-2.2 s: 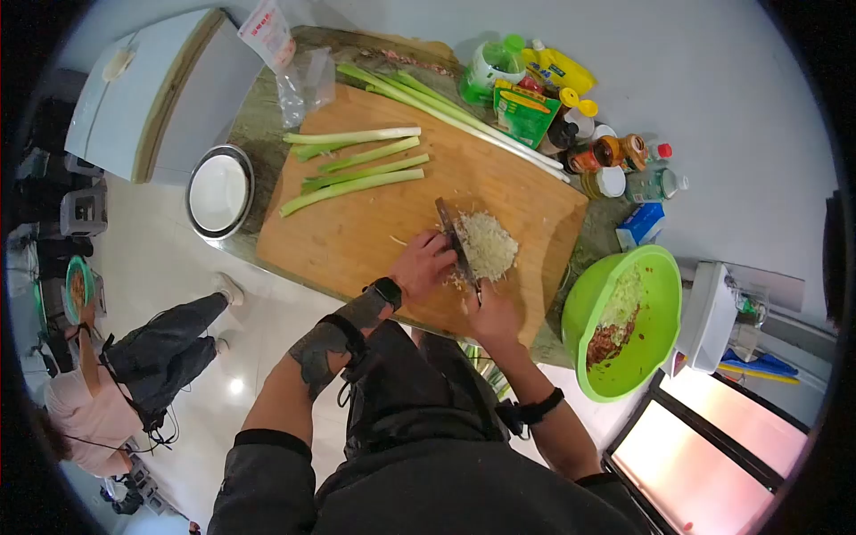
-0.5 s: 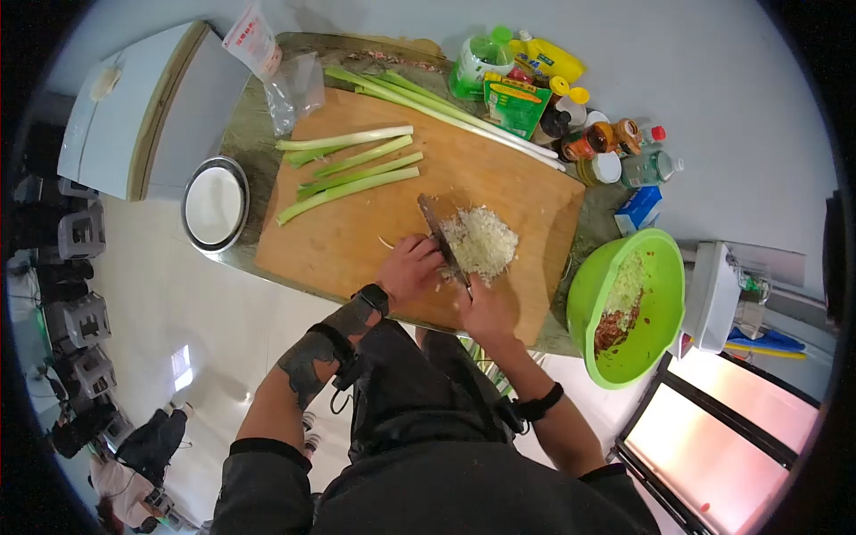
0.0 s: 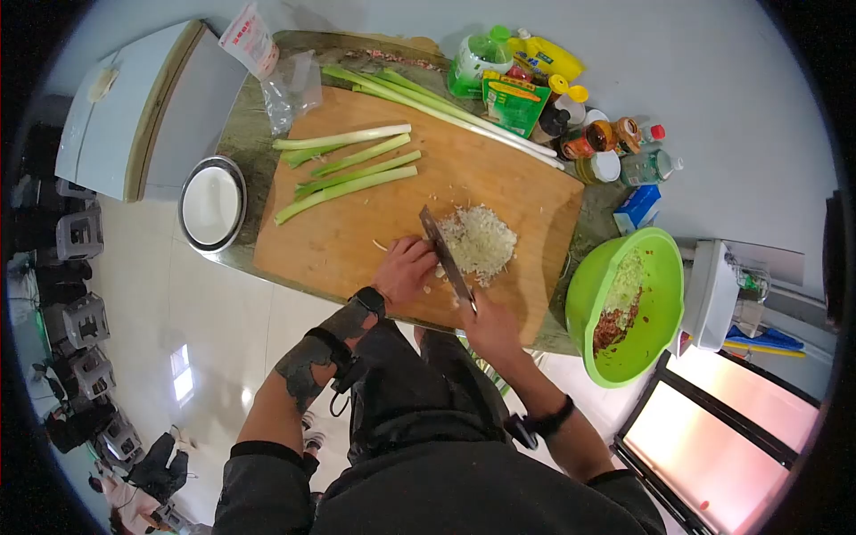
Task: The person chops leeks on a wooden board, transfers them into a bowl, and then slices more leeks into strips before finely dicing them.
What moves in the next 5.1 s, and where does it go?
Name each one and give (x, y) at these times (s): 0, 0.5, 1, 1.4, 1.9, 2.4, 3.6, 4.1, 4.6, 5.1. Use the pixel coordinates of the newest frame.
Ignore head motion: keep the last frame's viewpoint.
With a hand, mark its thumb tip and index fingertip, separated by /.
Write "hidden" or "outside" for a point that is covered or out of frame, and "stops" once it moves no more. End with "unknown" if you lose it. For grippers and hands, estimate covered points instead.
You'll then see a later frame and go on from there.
steel cleaver: (445, 254) (437, 244) (464, 246) (460, 249) (458, 250) (459, 252) (458, 259) (442, 242) (448, 250) (438, 238)
bunch of leek strips: (439, 267) (444, 261) (449, 255) (439, 249) (434, 253) (436, 250) (436, 247) hidden hidden hidden
left hand: (429, 272)/(433, 261) (425, 279)/(432, 265) (442, 275)/(450, 260) (426, 288)/(435, 273) (416, 300)/(426, 288) (442, 288)/(444, 274) (437, 270)/(443, 256) stops
right hand: (458, 297)/(470, 288) (449, 294)/(460, 285) (477, 295)/(484, 291) (470, 298)/(478, 293) (470, 299)/(479, 291) (469, 302)/(477, 293) (482, 309)/(490, 304) (462, 294)/(473, 290) (466, 300)/(474, 285) (458, 290)/(466, 282)

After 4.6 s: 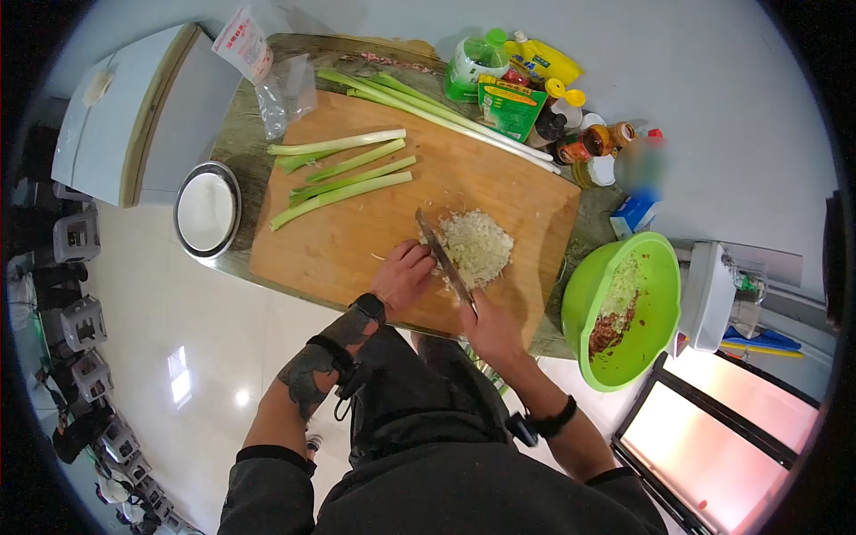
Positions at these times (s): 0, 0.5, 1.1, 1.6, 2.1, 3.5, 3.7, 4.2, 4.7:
steel cleaver: (443, 257) (433, 244) (444, 259) (432, 244) (435, 259) (419, 253) (423, 263) (416, 254) (415, 258)
left hand: (431, 277)/(433, 264) (427, 277)/(432, 263) (425, 282)/(428, 268) (420, 282)/(429, 266) (420, 282)/(427, 267) (413, 283)/(422, 269) (409, 285)/(418, 273) stops
right hand: (461, 306)/(470, 291) (453, 296)/(461, 288) (465, 307)/(475, 302) (449, 295)/(458, 283) (457, 305)/(466, 291) (444, 298)/(456, 293) (445, 307)/(458, 301) (440, 301)/(453, 294) (437, 305)/(448, 303)

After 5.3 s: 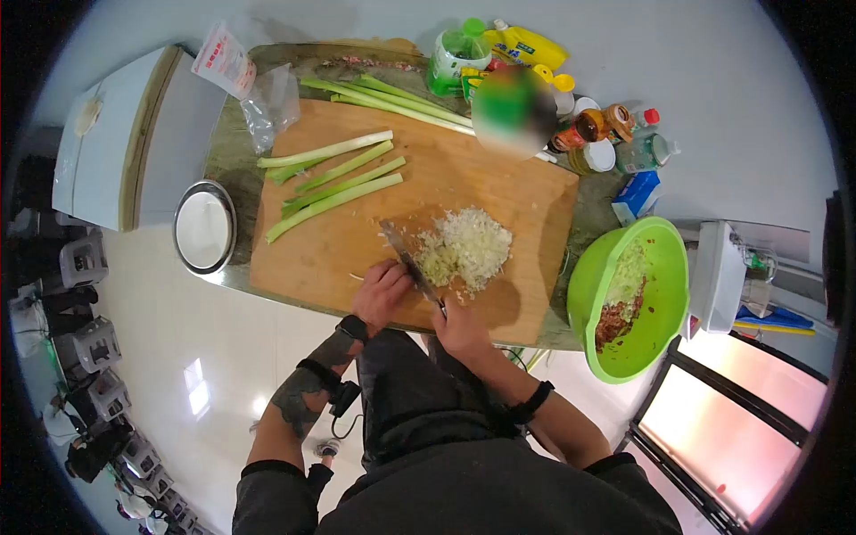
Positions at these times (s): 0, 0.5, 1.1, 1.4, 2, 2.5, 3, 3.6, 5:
steel cleaver: (408, 261) (442, 255) (440, 265) (418, 270) (452, 251) (440, 259) (440, 263) (434, 262) (419, 262)
left hand: (403, 292)/(408, 277) (422, 281)/(426, 266) (386, 289)/(390, 268) (381, 282)/(381, 269) (388, 249)/(389, 244) (420, 272)/(416, 249) (386, 275)/(381, 253) (414, 275)/(415, 261) (411, 285)/(412, 273)
right hand: (433, 309)/(446, 306) (463, 303)/(476, 298) (464, 308)/(471, 298) (450, 319)/(460, 316) (472, 305)/(479, 298) (465, 307)/(473, 299) (464, 307)/(473, 301) (457, 311)/(465, 303) (445, 306)/(452, 294)

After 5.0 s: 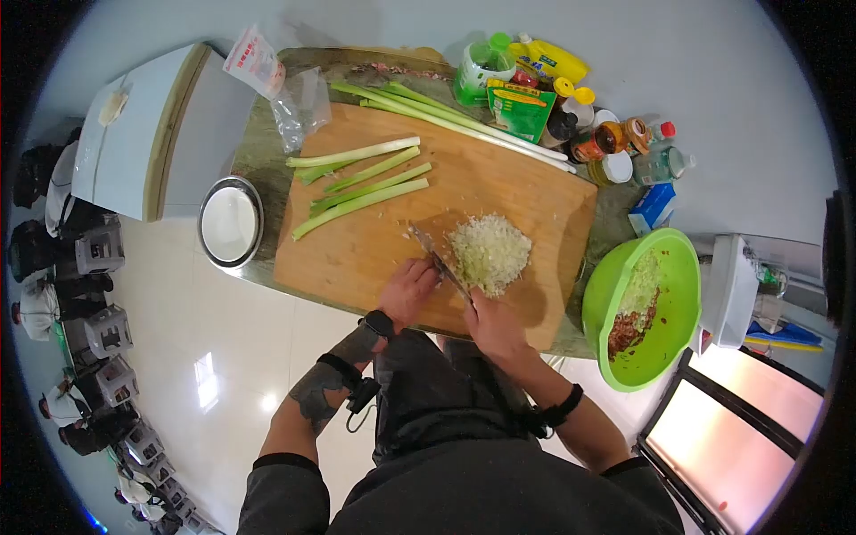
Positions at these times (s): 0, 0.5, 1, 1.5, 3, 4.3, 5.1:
steel cleaver: (441, 265) (434, 260) (435, 269) (431, 273) (439, 267) (423, 275) (445, 265)
left hand: (433, 287)/(435, 275) (429, 288)/(434, 275) (426, 290)/(431, 279) (420, 292)/(424, 279) (419, 286)/(421, 278) (416, 292)/(414, 284) (400, 294)/(400, 286)
right hand: (465, 308)/(472, 297) (460, 305)/(468, 297) (459, 311)/(467, 307) (455, 317)/(463, 313) (465, 317)/(471, 302) (449, 319)/(458, 314) (470, 309)/(478, 302)

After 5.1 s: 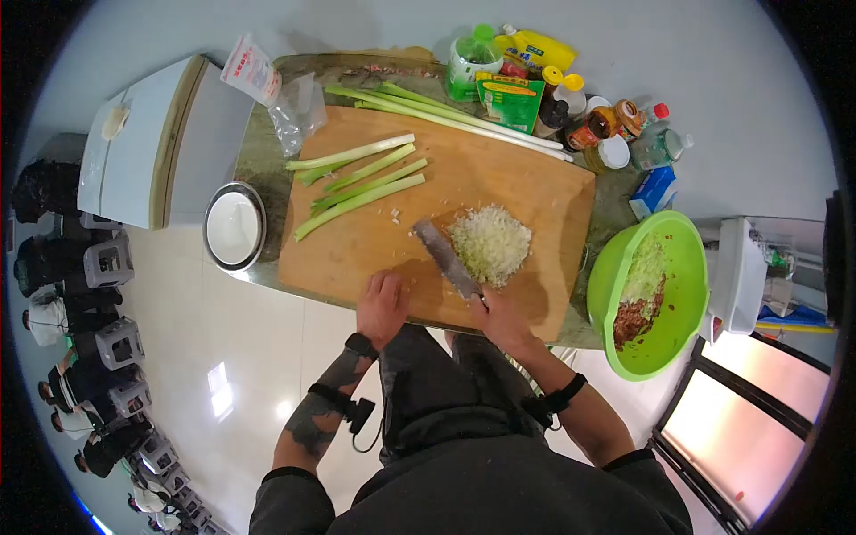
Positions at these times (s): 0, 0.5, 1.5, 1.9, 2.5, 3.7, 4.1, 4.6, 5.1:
steel cleaver: (445, 258) (460, 268) (537, 252) (544, 289) (469, 284) (649, 365) (675, 348) (556, 263) (514, 238)
left hand: (401, 289)/(401, 281) (441, 306)/(442, 287) (461, 251)/(451, 212) (491, 247)/(495, 206) (482, 298)/(485, 257) (665, 296)/(669, 275) (674, 318)/(687, 299) (495, 263)/(498, 242) (475, 225)/(473, 191)
right hand: (472, 301)/(480, 294) (503, 323)/(514, 315) (537, 305)/(547, 305) (538, 333)/(530, 339) (457, 330)/(450, 339) (631, 401)/(618, 411) (653, 383)/(644, 390) (560, 308)/(567, 287) (519, 290)/(525, 279)

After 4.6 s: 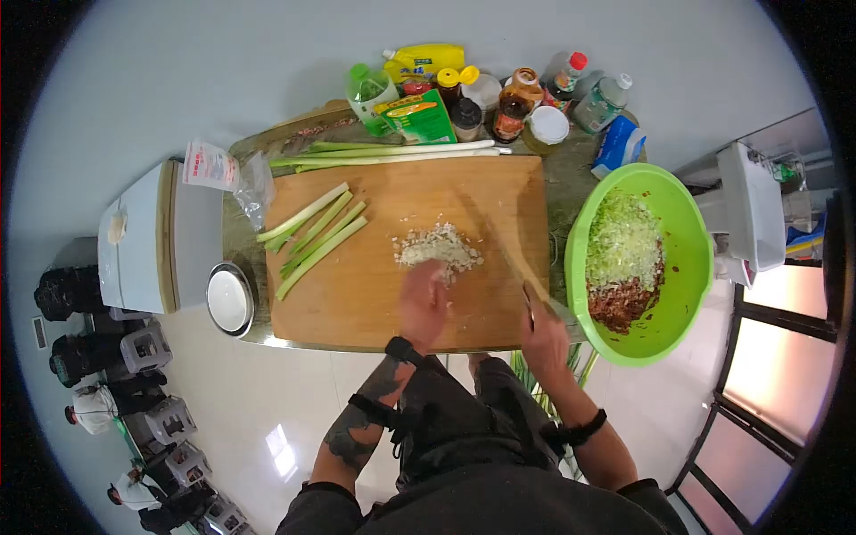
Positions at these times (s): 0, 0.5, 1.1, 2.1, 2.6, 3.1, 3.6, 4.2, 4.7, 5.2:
steel cleaver: (511, 263) (463, 251) (486, 285) (423, 275) (649, 303) (688, 297) (644, 240) (496, 281) (493, 279) (485, 279)
pile of diced leek: (437, 250) (437, 261) (462, 283) (416, 277) (651, 246) (620, 236) stops
white-ended leek section: (304, 214) (304, 214) (304, 214) (304, 214) (304, 214) (304, 214) (304, 214) (332, 225) (370, 211) (369, 295)
bunch of green leek sections: (321, 231) (321, 231) (321, 231) (321, 231) (321, 231) (321, 231) (321, 231) (340, 232) (378, 216) (373, 215)
long pale green leek section: (318, 254) (318, 254) (318, 254) (318, 254) (318, 254) (318, 254) (318, 254) (327, 246) (364, 242) (369, 262)
left hand: (439, 282)/(436, 261) (418, 249)/(407, 218) (468, 299)/(469, 264) (428, 279)/(416, 258) (662, 247)/(661, 230) (685, 287)/(695, 259) (425, 251)/(416, 220) (358, 246)/(355, 205) (384, 231)/(398, 208) (381, 316)/(399, 295)
right hand: (527, 309)/(530, 285) (480, 301)/(485, 288) (485, 326)/(484, 333) (434, 329)/(437, 333) (618, 356)/(610, 361) (664, 339)/(658, 348) (623, 308)/(621, 301) (508, 331)/(517, 335) (499, 332)/(506, 316) (497, 331)/(502, 322)

